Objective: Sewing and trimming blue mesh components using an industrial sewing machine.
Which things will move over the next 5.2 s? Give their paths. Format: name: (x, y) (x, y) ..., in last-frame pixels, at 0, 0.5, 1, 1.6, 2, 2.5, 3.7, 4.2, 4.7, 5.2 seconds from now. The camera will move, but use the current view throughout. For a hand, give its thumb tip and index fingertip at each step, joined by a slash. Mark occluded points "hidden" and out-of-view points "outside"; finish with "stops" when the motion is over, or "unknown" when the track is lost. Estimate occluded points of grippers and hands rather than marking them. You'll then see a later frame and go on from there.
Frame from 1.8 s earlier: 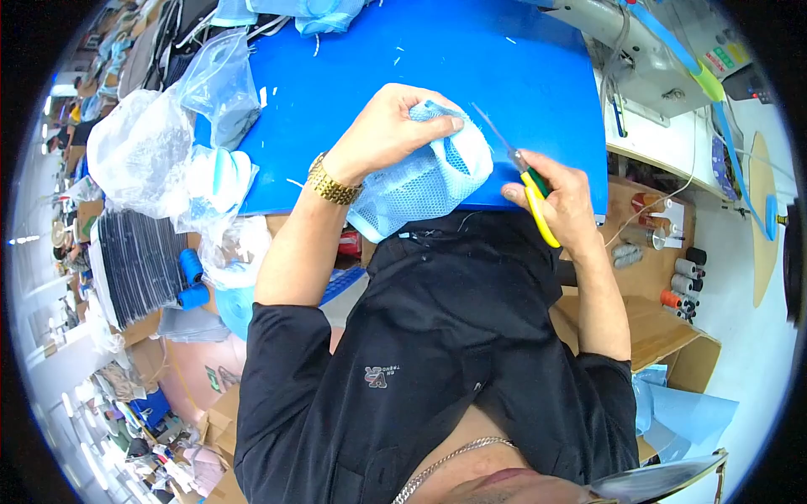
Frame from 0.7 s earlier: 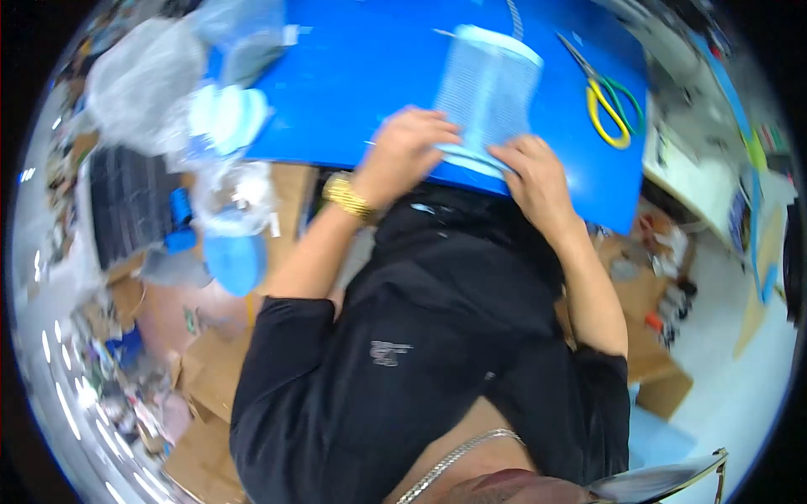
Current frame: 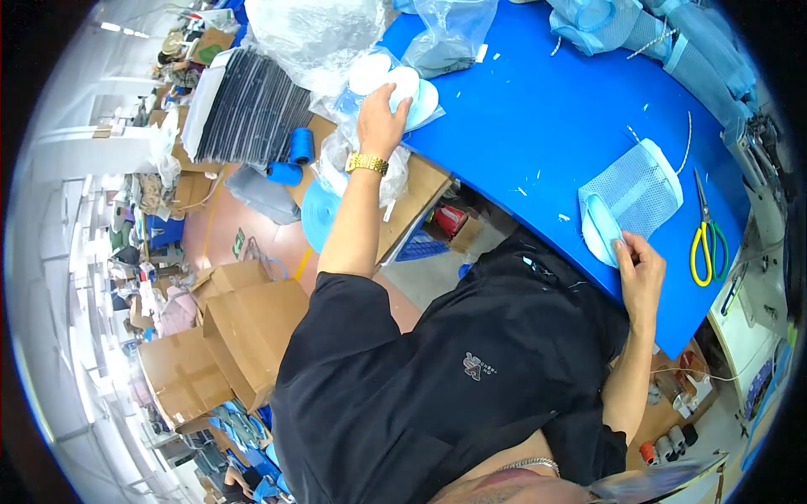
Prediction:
blue mesh drawstring pouch: (629, 197) (632, 196) (631, 197) (622, 151) (622, 151) (617, 152) (616, 179) (615, 179) (618, 179) (629, 194)
light blue fabric disc: (403, 88) (404, 94) (447, 102) (584, 254) (565, 249) (574, 214) (571, 241) stops
left hand: (407, 101)/(393, 85) (411, 104)/(407, 100) (436, 93)/(437, 89) (595, 227)/(590, 223) (567, 223)/(567, 220) (571, 196)/(569, 189) (585, 215)/(581, 204) (585, 216)/(579, 204) (596, 211)/(589, 199) (603, 216)/(603, 203)
right hand: (617, 243)/(622, 236) (620, 243)/(623, 235) (620, 248)/(628, 228) (606, 245)/(606, 241) (592, 245)/(594, 243) (602, 193)/(603, 192) (597, 228)/(599, 226) (597, 230)/(598, 224) (597, 227)/(598, 227) (603, 242)/(608, 248)

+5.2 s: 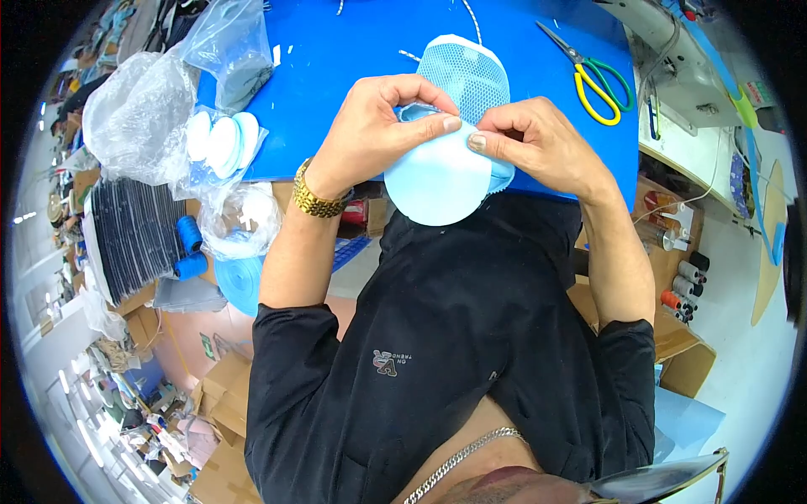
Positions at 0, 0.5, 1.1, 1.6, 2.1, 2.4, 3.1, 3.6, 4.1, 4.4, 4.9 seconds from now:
blue mesh drawstring pouch: (464, 86) (468, 117) (498, 24) (516, 18) (513, 13) (493, 2) (495, 3) (499, 1) outside outside outside
light blue fabric disc: (438, 173) (413, 116) outside outside outside outside outside outside outside outside outside
left hand: (452, 125)/(447, 112) (429, 51)/(421, 54) outside outside outside outside outside outside outside (404, 30)/(404, 22) (338, 193)/(341, 193)
right hand: (472, 149)/(485, 151) (459, 102)/(463, 111) (539, 1)/(534, 14) outside/(556, 12) outside/(552, 3) outside outside outside outside outside outside

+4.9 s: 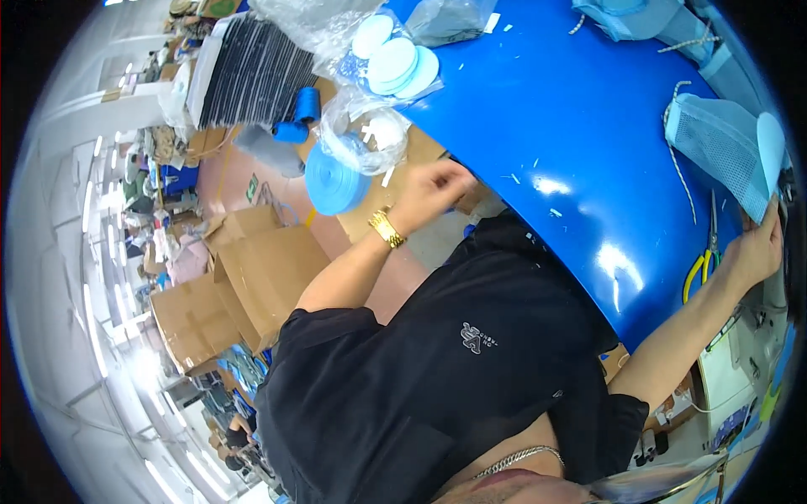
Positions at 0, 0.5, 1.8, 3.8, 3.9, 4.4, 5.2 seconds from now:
small white label: hidden hidden hidden (598, 224) (631, 212) (645, 226) (636, 220)
left hand: (468, 182)/(470, 181) (380, 135)/(378, 128) (376, 131)/(372, 131) (596, 204)/(584, 212) (608, 197)/(617, 199) (637, 220)/(658, 219) (636, 200)/(636, 228)
right hand: (767, 202)/(764, 194) (776, 211)/(772, 201) (777, 210)/(773, 203) (602, 240)/(604, 231) (627, 234)/(622, 228) (643, 242)/(628, 239) (660, 225)/(653, 225)

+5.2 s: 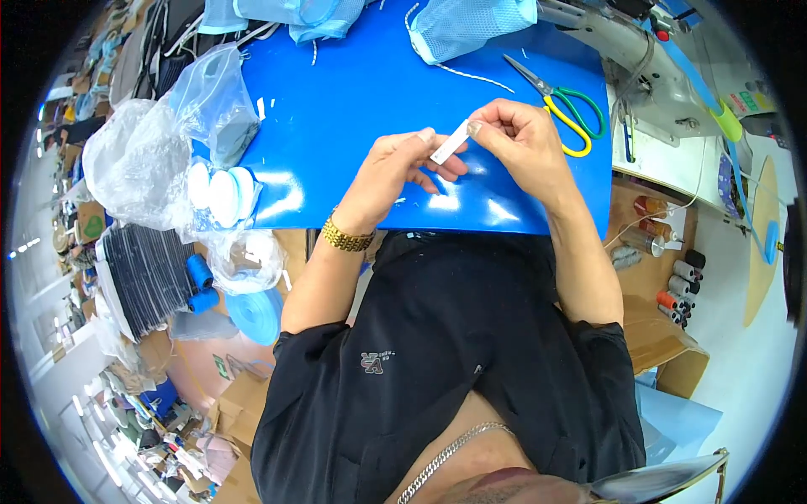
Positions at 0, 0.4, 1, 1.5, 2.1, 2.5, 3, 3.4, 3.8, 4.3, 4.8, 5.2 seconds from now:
blue mesh drawstring pouch: (470, 21) (470, 21) (472, 31) (474, 28) (473, 27) (474, 28) (477, 30) stops
light blue fabric disc: hidden outside (481, 5) (488, 8) (489, 10) (489, 12) stops
small white label: (450, 144) (465, 127) outside outside outside outside outside outside outside outside outside outside
left hand: (431, 131)/(460, 148) (456, 137)/(456, 134) outside outside/(486, 2) (501, 0)/(490, 9) stops
right hand: (470, 126)/(470, 131) (472, 124)/(469, 126) (499, 8)/(496, 34) (504, 12)/(502, 33) (508, 18)/(503, 33) stops

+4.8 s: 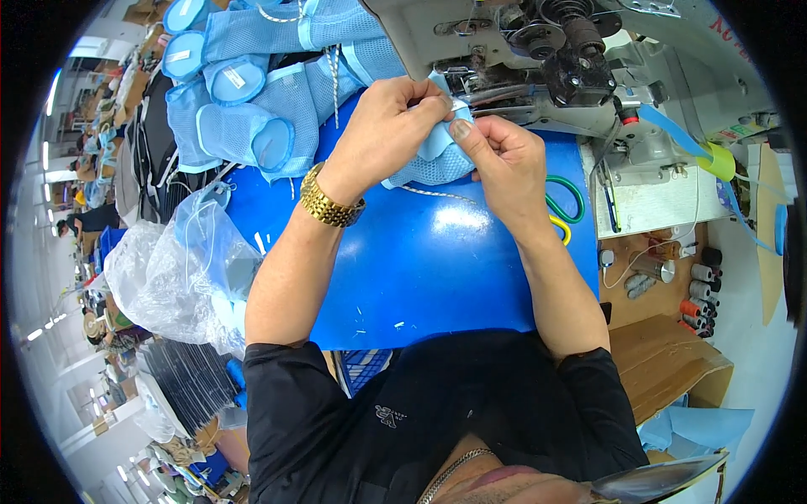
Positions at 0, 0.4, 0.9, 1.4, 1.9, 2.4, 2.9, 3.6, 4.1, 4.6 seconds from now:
blue mesh drawstring pouch: (430, 163) (429, 164) (426, 162) (445, 152) (444, 149) (437, 155) (435, 155) (429, 154) (431, 160) (443, 152)
light blue fabric disc: (436, 136) (435, 136) (436, 130) (426, 103) (412, 83) (409, 82) (405, 76) (411, 84) (416, 91) (429, 87)
small white label: (456, 105) (451, 100) (443, 92) (433, 84) (433, 84) (433, 84) (433, 84) (433, 84) (433, 84) hidden
left hand: (446, 100)/(442, 114) (444, 101)/(441, 115) (447, 94)/(446, 106) (432, 151)/(439, 123) (430, 125)/(451, 105) (425, 132)/(448, 111) (425, 125)/(450, 106) (417, 132)/(437, 118) (424, 134)/(447, 117) (427, 130)/(453, 109)
right hand: (453, 124)/(454, 144) (454, 124)/(456, 145) (458, 114)/(454, 132) (463, 126)/(460, 142) (470, 139)/(472, 141) (475, 142)/(486, 146) (468, 127)/(481, 137) (464, 141)/(479, 148) (464, 145)/(473, 155) (465, 137)/(476, 148)

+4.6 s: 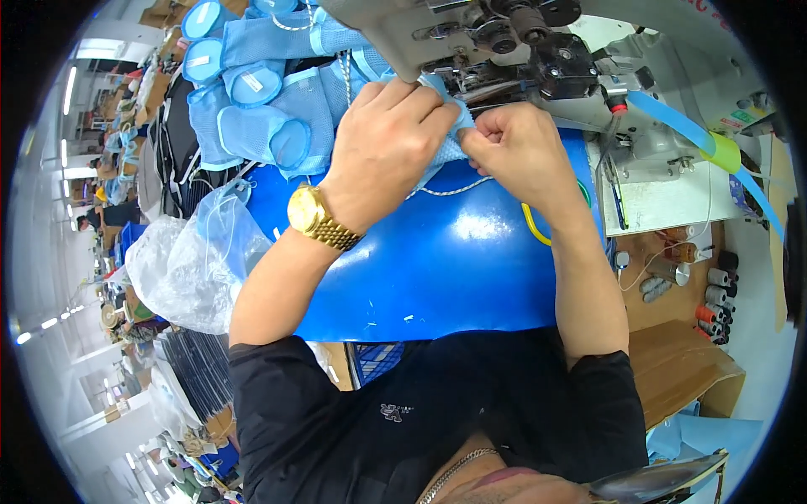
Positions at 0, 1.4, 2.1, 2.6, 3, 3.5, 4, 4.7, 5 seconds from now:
blue mesh drawstring pouch: (446, 149) (415, 167) (442, 154) (435, 164) (436, 164) (442, 153) (442, 143) (448, 142) (452, 143)
left hand: (430, 128)/(453, 107) (406, 118)/(426, 101) (415, 138)/(444, 116) (415, 133)/(445, 117) (418, 128)/(442, 111) (423, 125)/(447, 108) (429, 132)/(447, 116) (425, 132)/(445, 113) (434, 132)/(452, 116)
right hand: (468, 134)/(480, 144) (435, 152)/(441, 132) (469, 137)/(488, 138) (459, 147)/(454, 134) (461, 137)/(453, 125) (465, 136)/(471, 141) (463, 139)/(474, 137) (467, 143)/(469, 143) (465, 143)/(465, 143)

